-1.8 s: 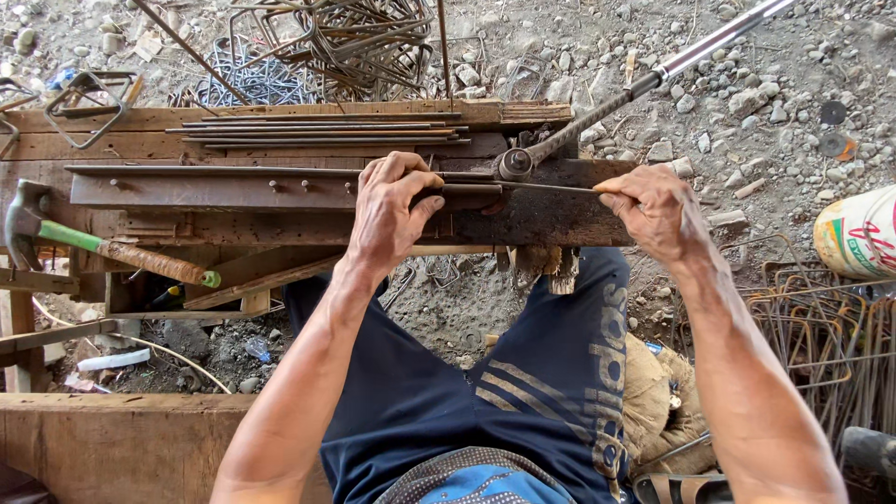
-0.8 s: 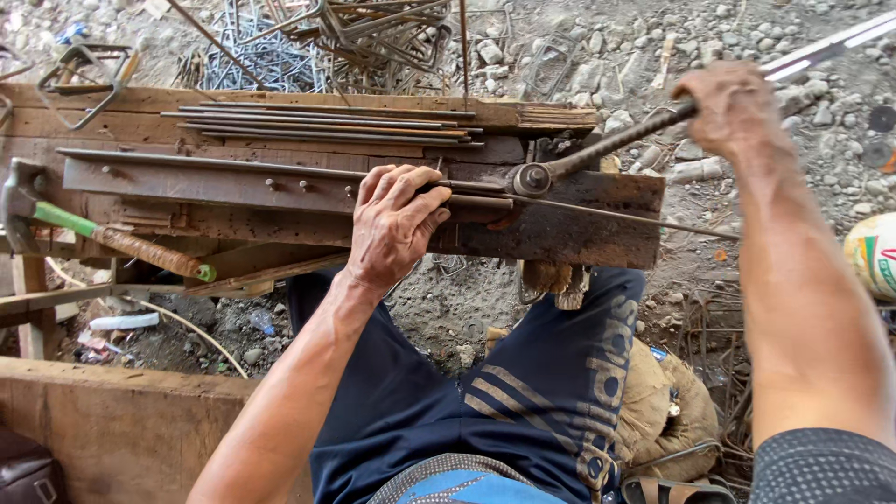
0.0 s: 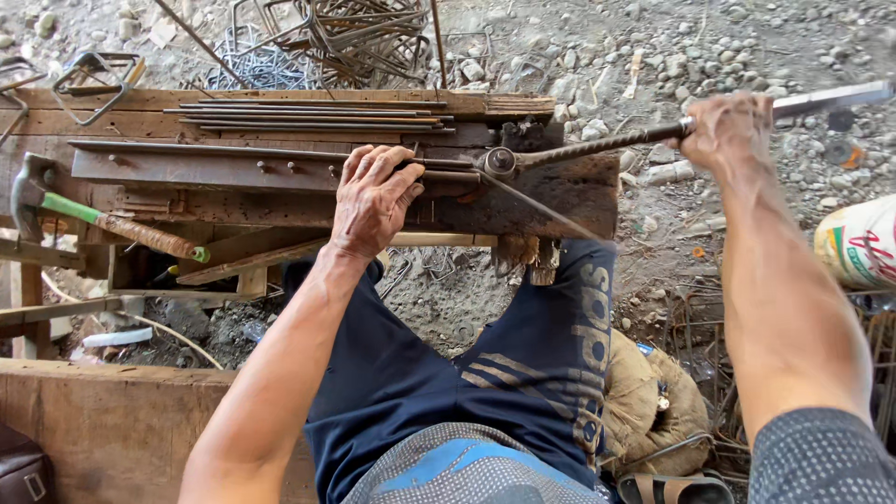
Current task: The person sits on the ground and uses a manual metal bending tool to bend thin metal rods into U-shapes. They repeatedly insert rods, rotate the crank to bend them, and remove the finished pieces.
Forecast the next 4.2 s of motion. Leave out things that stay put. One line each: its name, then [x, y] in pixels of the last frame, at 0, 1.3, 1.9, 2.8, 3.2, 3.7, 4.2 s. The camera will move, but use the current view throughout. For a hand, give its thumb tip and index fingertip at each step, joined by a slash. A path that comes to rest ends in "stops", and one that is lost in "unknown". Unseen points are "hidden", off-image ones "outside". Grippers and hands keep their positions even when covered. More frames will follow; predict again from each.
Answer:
metal bending lever with chrome handle: [693, 127] [698, 262] [703, 227] [690, 216] [585, 122] stops
thin steel rod: [521, 196] [480, 250] [483, 225] [421, 250] [461, 201] [478, 158] [480, 160]
left hand: [421, 183]/[422, 168] [479, 333]/[492, 315] [482, 265]/[503, 251] [446, 348]/[443, 343] [499, 322]/[507, 306] [422, 163]/[434, 154] [427, 150]/[437, 158]
right hand: [671, 108]/[700, 127] [672, 253]/[700, 272] [686, 221]/[705, 234] [660, 231]/[690, 185] [480, 267]/[476, 254] [543, 154]/[535, 161] [526, 164]/[545, 190]

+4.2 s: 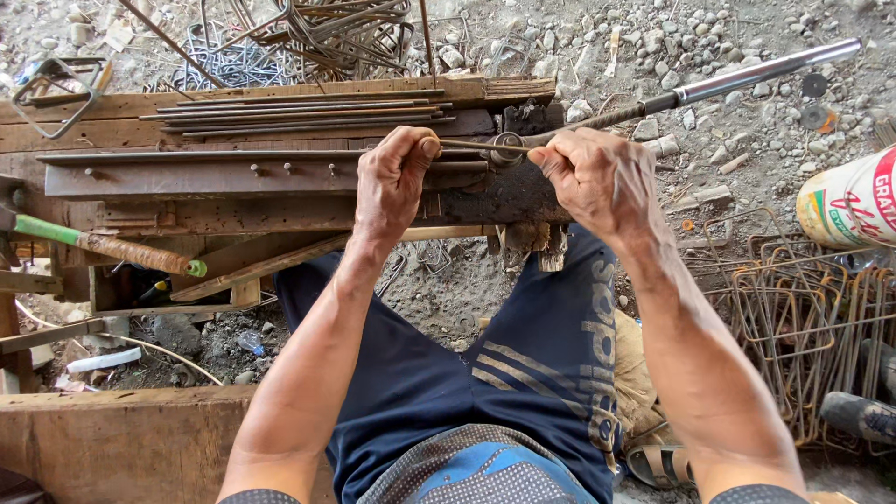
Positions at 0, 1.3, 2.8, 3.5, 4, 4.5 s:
metal bending lever with chrome handle: [679, 97] [679, 97] [667, 61] [710, 261] [701, 264] [706, 231]
thin steel rod: [486, 146] [480, 164] [493, 159] [490, 185] [485, 186] [489, 180]
left hand: [432, 139]/[441, 146] [427, 206]/[425, 177] [444, 230]/[418, 172] [432, 244]/[398, 190] [475, 291]/[487, 279] [491, 281]/[502, 285]
right hand: [535, 146]/[554, 172] [528, 156]/[541, 171] [652, 86]/[677, 84] [671, 251]/[703, 263] [666, 258]/[701, 269] [676, 225]/[703, 224]

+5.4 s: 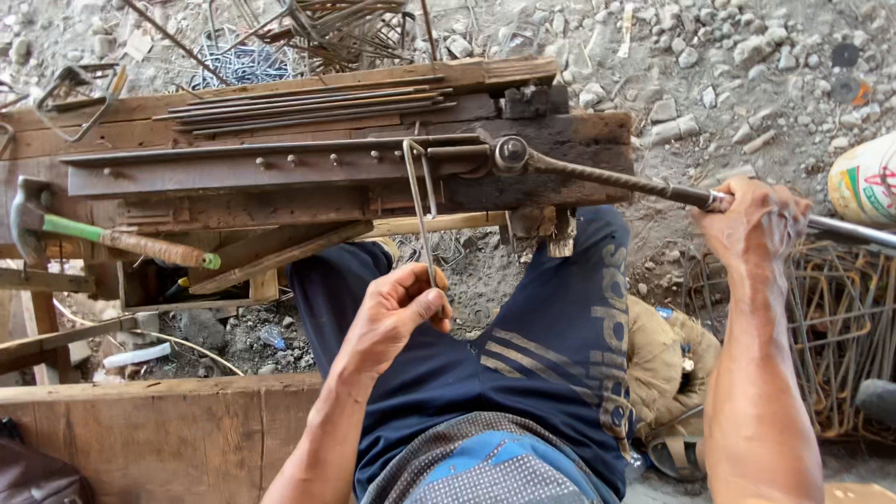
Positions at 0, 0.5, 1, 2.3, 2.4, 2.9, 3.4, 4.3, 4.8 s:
metal bending lever with chrome handle: [717, 202] [714, 200] [693, 172] [687, 71] [686, 70] [643, 22] [651, 43] [699, 284] [713, 142]
thin steel rod: [417, 196] [438, 202] [455, 174] [458, 143] [461, 142] [454, 148] [449, 149] [453, 174] [458, 172]
left hand: [443, 292]/[447, 288] [470, 284]/[474, 281] [513, 295]/[505, 295] [473, 210]/[485, 179] [479, 206]/[487, 179] [473, 210]/[487, 180] [477, 206]/[471, 213] [488, 208]/[477, 217] [490, 215]/[474, 226]
right hand: [695, 205]/[714, 200] [687, 196]/[706, 195] [479, 259]/[485, 263] [651, 115]/[658, 77] [664, 91]/[664, 78] [629, 38]/[637, 40] [632, 60]/[652, 58] [673, 270]/[688, 283] [682, 141]/[704, 149]

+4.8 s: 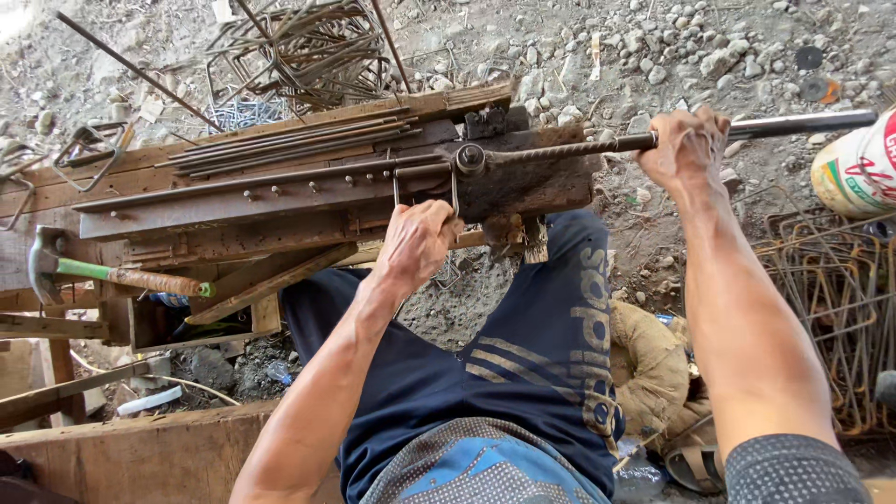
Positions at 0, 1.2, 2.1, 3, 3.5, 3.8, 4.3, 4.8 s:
metal bending lever with chrome handle: [658, 140] [638, 102] [563, 38] [563, 38] [567, 51] [574, 44] [614, 61] [663, 179]
thin steel rod: [426, 185] [423, 182] [457, 217] [422, 179] stops
left hand: [459, 221]/[445, 233] [468, 219]/[447, 232] [466, 258]/[467, 243] [452, 214]/[448, 180] [452, 220]/[454, 188] [453, 219]/[454, 191] [450, 220]/[453, 188] [448, 212]/[451, 185]
right hand: [637, 144]/[658, 149] [623, 108]/[640, 102] [492, 206]/[488, 218] [502, 122]/[510, 132] [588, 84]/[555, 53] [587, 67]/[567, 56] [625, 73]/[623, 65] [654, 183]/[680, 194]

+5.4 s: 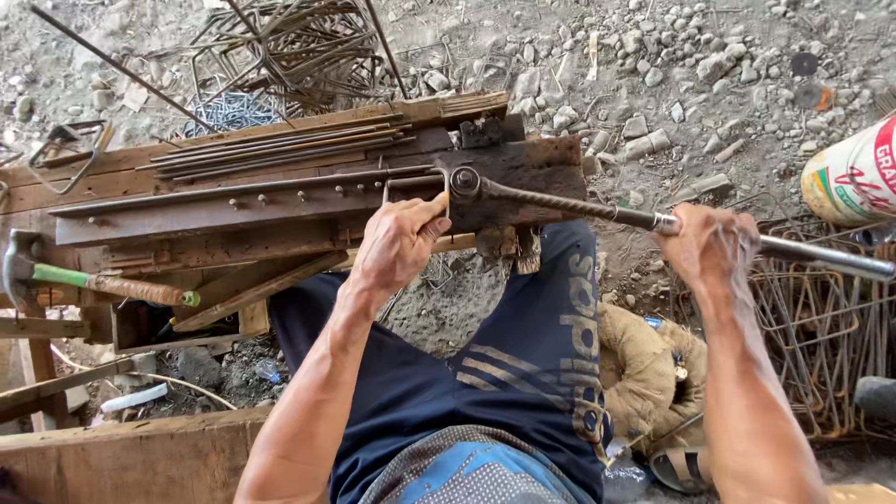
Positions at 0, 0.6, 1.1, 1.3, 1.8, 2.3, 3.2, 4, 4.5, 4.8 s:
metal bending lever with chrome handle: [665, 224] [655, 269] [666, 229] [668, 233] [663, 225] [651, 241] [655, 232] [641, 205] [642, 171] [631, 151]
thin steel rod: [417, 193] [415, 194] [418, 181] [425, 175] [416, 196] [110, 210] [62, 156] stops
thin steel rod: hidden hidden hidden hidden hidden hidden [267, 147] [275, 146] [284, 150] [324, 189]
left hand: [448, 221]/[451, 192] [449, 225]/[444, 198] [447, 201]/[447, 187] [428, 145]/[436, 156] [361, 179]/[365, 172] [74, 183]/[76, 185] [235, 156]/[226, 130] [235, 162]/[236, 158] [243, 160]/[242, 164] [284, 194]/[283, 189]
right hand: [658, 217]/[680, 243] [655, 262]/[669, 289] [661, 216]/[679, 249] [669, 218]/[681, 252] [663, 212]/[680, 245] [659, 239]/[672, 263] [671, 231]/[682, 260] [617, 236]/[640, 194] [619, 189]/[622, 172] [618, 161]/[619, 156]

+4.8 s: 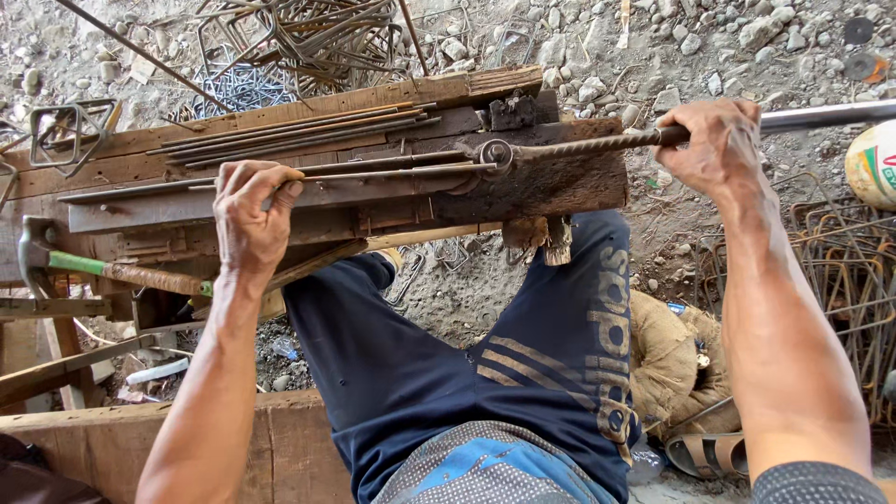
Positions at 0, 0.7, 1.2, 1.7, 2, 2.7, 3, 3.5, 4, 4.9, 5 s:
metal bending lever with chrome handle: [683, 134] [648, 71] [625, 48] [617, 38] [646, 32] [699, 111] [709, 227] [703, 260] [712, 170] [667, 73] [667, 73]
thin steel rod: [343, 175] [356, 172] [349, 171] [350, 170] [350, 170] [349, 175] [348, 175] [353, 176] [354, 170] [698, 212] [744, 93]
left hand: [301, 180]/[300, 175] [320, 181]/[318, 167] [324, 178]/[321, 169] [333, 171]/[328, 170] [334, 171]/[328, 170] [339, 182]/[331, 167] [347, 183]/[333, 167] [334, 166]/[320, 180] [323, 174]/[317, 195] [510, 272]/[516, 255] [496, 273]/[503, 258]
right hand: [660, 143]/[662, 136] [630, 80]/[632, 79] [624, 65]/[606, 61] [616, 57]/[600, 51] [636, 54]/[638, 37] [659, 115]/[698, 102] [670, 229]/[709, 243] [676, 262]/[699, 252] [686, 182]/[722, 133] [688, 226]/[680, 210] [720, 216]/[716, 199]

